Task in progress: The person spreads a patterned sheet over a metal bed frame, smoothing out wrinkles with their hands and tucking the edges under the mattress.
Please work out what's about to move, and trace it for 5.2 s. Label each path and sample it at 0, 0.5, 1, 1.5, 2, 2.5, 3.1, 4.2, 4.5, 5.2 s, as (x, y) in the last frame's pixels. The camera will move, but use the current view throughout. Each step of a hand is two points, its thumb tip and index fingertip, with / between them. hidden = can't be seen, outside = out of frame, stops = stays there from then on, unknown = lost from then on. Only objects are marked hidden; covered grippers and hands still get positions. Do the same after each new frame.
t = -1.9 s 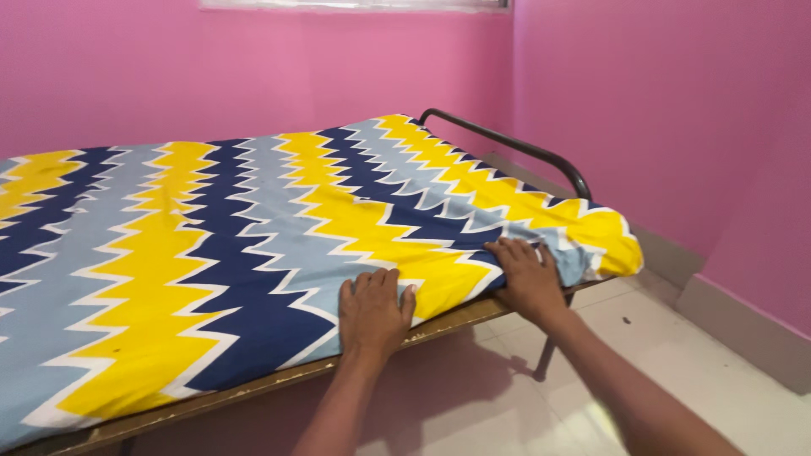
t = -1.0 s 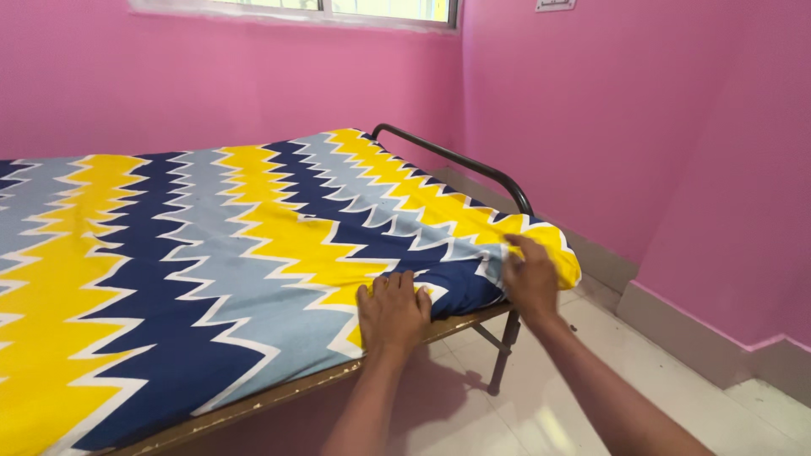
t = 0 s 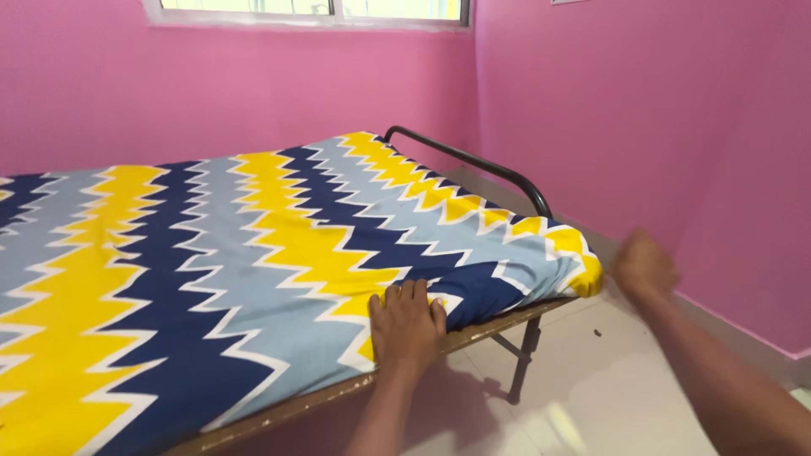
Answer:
yellow and blue zigzag bed sheet: (203, 263) (210, 262) (208, 260) (205, 263) (199, 261) (199, 267) (165, 279) (103, 289) (89, 297) (84, 302)
left hand: (438, 300)/(420, 284) (437, 302)/(421, 289) (440, 305)/(423, 287) (439, 308)/(420, 289) (430, 316)/(417, 297) (425, 310)/(414, 308) (401, 314)/(372, 306) (135, 359)/(129, 346) (126, 366)/(122, 354) (24, 393)/(14, 385)
right hand: (623, 255)/(630, 249) (573, 262)/(587, 277) (604, 250)/(617, 268) (597, 254)/(612, 269) (427, 282)/(420, 274) (484, 264)/(495, 242) (425, 301)/(423, 289) (159, 344)/(189, 339) (140, 356)/(164, 346) (207, 344)/(237, 329)

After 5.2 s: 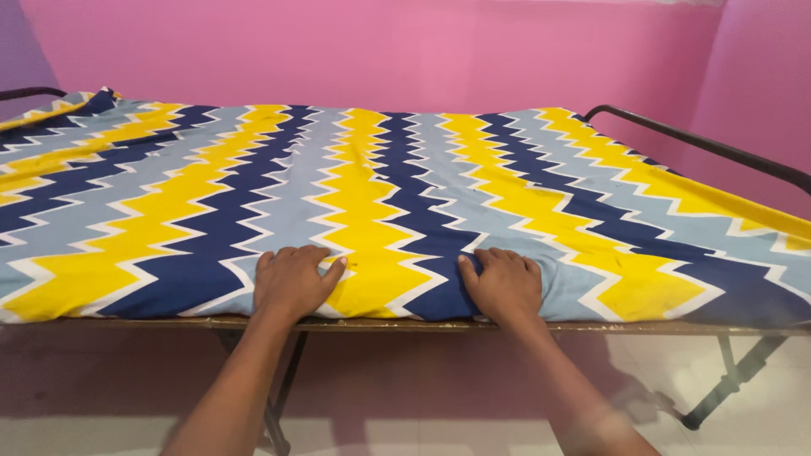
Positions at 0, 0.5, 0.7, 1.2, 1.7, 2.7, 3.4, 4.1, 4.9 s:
yellow and blue zigzag bed sheet: (378, 203) (371, 203) (375, 204) (324, 194) (287, 191) (299, 205) (398, 207) (347, 217) (213, 256)
left hand: (341, 263)/(326, 256) (337, 264)/(323, 257) (343, 264)/(328, 255) (329, 267)/(326, 257) (299, 273)/(293, 255) (320, 286)/(310, 265) (418, 281)/(410, 264) (349, 294)/(338, 279) (178, 327)/(178, 312)
right hand: (462, 261)/(478, 256) (456, 259)/(472, 254) (432, 252)/(451, 249) (346, 266)/(358, 257) (314, 274)/(329, 257) (335, 282)/(342, 264) (427, 280)/(436, 263) (410, 295)/(435, 279) (192, 325)/(212, 310)

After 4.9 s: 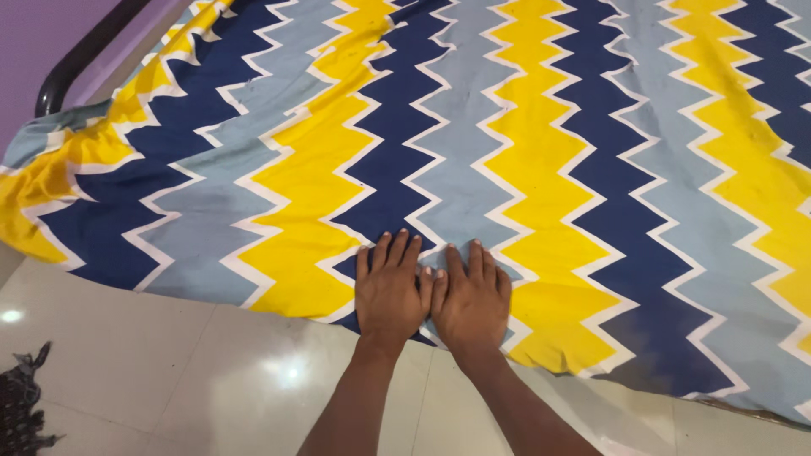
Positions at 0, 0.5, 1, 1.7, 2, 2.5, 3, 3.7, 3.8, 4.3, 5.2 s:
yellow and blue zigzag bed sheet: (456, 177) (452, 164) (439, 159) (358, 109) (348, 112) (315, 112) (348, 89) (345, 73) (341, 72) (327, 65) (316, 74)
left hand: (424, 269)/(412, 240) (408, 261)/(398, 234) (399, 242)/(392, 219) (338, 206)/(319, 178) (243, 184)/(221, 158) (215, 179)/(189, 153) (230, 180)/(210, 157) (246, 178)/(223, 151) (246, 176)/(225, 149) (245, 183)/(220, 155) (263, 170)/(235, 160)
right hand: (441, 272)/(452, 247) (425, 263)/(435, 241) (419, 244)/(426, 227) (353, 213)/(389, 193) (266, 196)/(308, 174) (235, 186)/(247, 160) (249, 185)/(260, 155) (266, 176)/(274, 160) (261, 162)/(266, 144) (260, 162)/(257, 132) (271, 155)/(264, 129)

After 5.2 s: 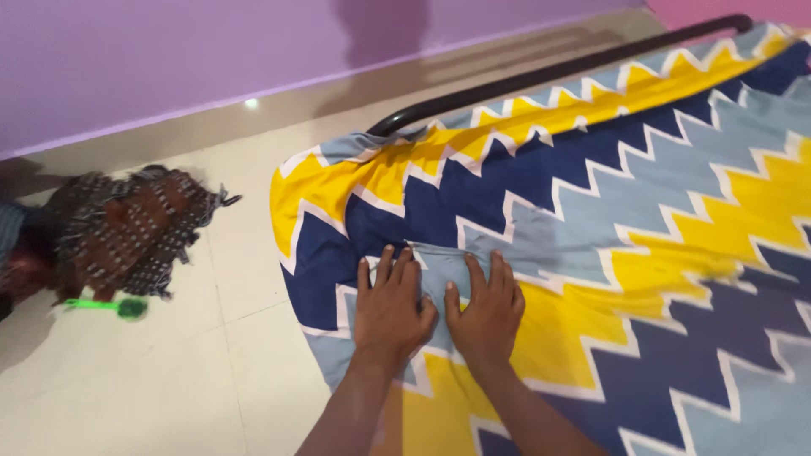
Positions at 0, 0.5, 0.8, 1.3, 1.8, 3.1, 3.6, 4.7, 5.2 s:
yellow and blue zigzag bed sheet: (583, 260) (590, 254) (569, 250) (562, 241) (537, 226) (477, 224) (477, 224) (477, 222) (465, 223)
left hand: (425, 300)/(415, 264) (421, 307)/(408, 268) (420, 311)/(407, 273) (416, 309)/(402, 271) (416, 303)/(398, 272) (352, 271)/(320, 233) (356, 278)/(313, 238) (357, 279)/(310, 241) (350, 274)/(306, 239)
right hand: (451, 286)/(471, 256) (477, 257)/(487, 226) (475, 258)/(484, 228) (471, 255)/(479, 224) (471, 257)/(477, 226) (345, 273)/(332, 228) (404, 231)/(416, 185) (396, 227)/(390, 180) (391, 225)/(385, 182)

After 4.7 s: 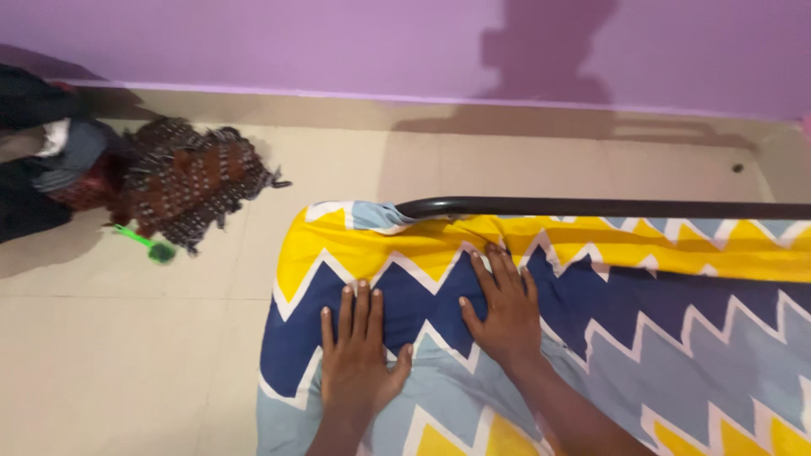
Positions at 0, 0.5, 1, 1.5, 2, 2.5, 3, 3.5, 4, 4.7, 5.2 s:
yellow and blue zigzag bed sheet: (558, 342) (544, 339) (544, 301) (510, 320) (477, 314) (453, 305) (465, 303) (483, 305) (491, 304) (478, 314) (479, 311)
left hand: (406, 347)/(372, 291) (400, 340)/(369, 287) (435, 295)/(382, 254) (419, 277)/(381, 242) (455, 281)/(439, 242) (430, 283)/(398, 242) (441, 285)/(418, 241) (438, 284)/(412, 239) stops
right hand: (463, 302)/(476, 252) (459, 296)/(469, 251) (469, 272)/(482, 231) (404, 332)/(408, 285) (478, 296)/(494, 254) (459, 289)/(478, 248) (476, 274)/(502, 234) (529, 268)/(547, 258) (547, 258)/(554, 260) (494, 296)/(501, 291) (496, 280)/(504, 280)

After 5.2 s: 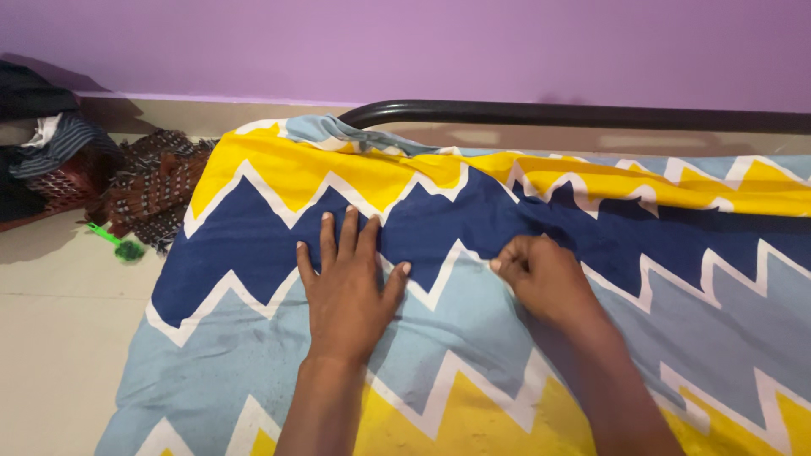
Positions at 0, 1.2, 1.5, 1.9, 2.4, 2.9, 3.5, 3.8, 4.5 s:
yellow and blue zigzag bed sheet: (469, 304) (481, 305) (471, 298) (473, 273) (446, 264) (481, 267) (440, 292) (434, 292) (421, 289)
left hand: (404, 266)/(373, 216) (427, 263)/(395, 218) (425, 263)/(393, 218) (411, 254)/(372, 213) (413, 247)/(367, 199) (363, 253)/(332, 202) (357, 240)/(322, 196) (358, 240)/(323, 195) (355, 230)/(330, 187)
right hand: (491, 263)/(503, 265) (483, 237)/(501, 225) (483, 225)/(493, 229) (489, 218)/(502, 212) (460, 224)/(472, 202) (391, 223)/(417, 185) (372, 194)/(379, 192) (387, 192)/(397, 195) (364, 193)/(371, 193)

